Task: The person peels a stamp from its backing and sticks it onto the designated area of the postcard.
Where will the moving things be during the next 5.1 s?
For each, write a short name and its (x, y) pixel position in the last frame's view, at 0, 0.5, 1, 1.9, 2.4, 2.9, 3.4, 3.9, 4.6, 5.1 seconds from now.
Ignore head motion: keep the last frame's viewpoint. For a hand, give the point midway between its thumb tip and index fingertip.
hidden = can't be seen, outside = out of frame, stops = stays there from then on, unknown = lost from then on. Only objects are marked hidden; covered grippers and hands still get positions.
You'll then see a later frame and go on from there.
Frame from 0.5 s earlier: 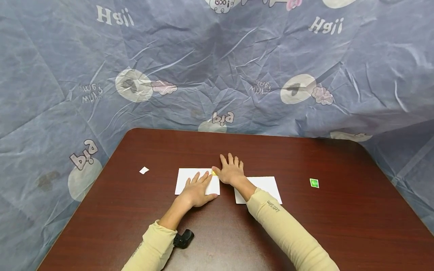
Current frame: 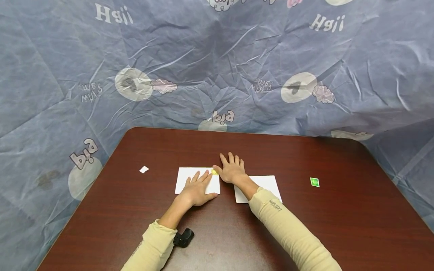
green stamp: (315, 182) (315, 182) (315, 182) (315, 182) (315, 182) (315, 181) (316, 180) (297, 176) (266, 184) (243, 170)
right hand: (222, 159) (222, 162) (223, 160) (226, 153) (273, 157) unknown

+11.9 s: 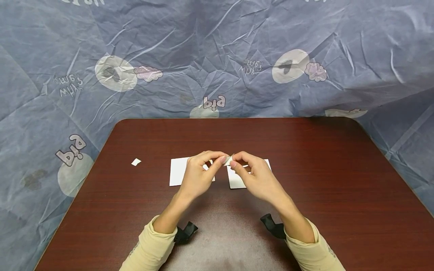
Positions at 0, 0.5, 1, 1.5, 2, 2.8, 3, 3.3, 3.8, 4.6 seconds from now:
white stamp backing paper: (227, 158) (227, 157) (225, 157) (224, 156) (220, 155) (190, 139) (179, 138) (168, 139) (154, 143) (138, 166)
left hand: (231, 158) (229, 157) (228, 156) (226, 154) (223, 153) (193, 137) (182, 135) (171, 135) (155, 140) (136, 154)

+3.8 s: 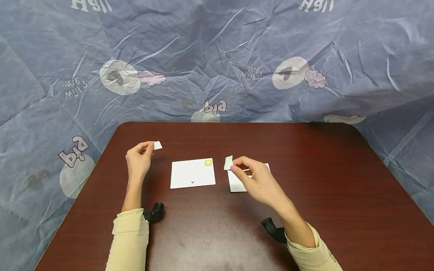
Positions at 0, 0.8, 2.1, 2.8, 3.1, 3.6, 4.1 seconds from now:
white stamp backing paper: (157, 145) (142, 168) stops
left hand: (157, 143) (137, 156) (214, 155) (233, 167) (233, 167) (230, 167) (229, 167)

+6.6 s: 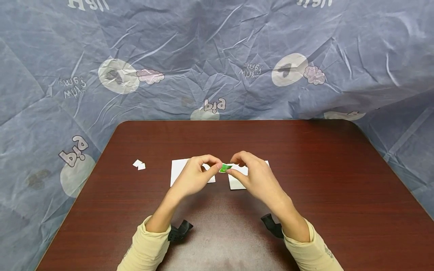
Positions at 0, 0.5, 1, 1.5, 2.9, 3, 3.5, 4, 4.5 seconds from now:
green stamp: (225, 168) (226, 170) (230, 162) (244, 150) (265, 154) (265, 155) (265, 164) stops
left hand: (226, 167) (229, 169) (230, 155) (244, 173) unknown
right hand: (234, 169) (231, 171) (237, 166) (252, 151) (272, 154) (272, 156) (272, 162) stops

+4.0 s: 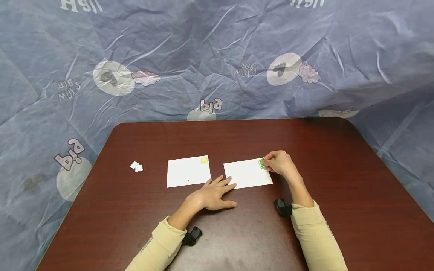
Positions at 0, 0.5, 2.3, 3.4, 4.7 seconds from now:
right hand: (269, 162) (267, 163) (266, 164) (267, 163) (267, 153)

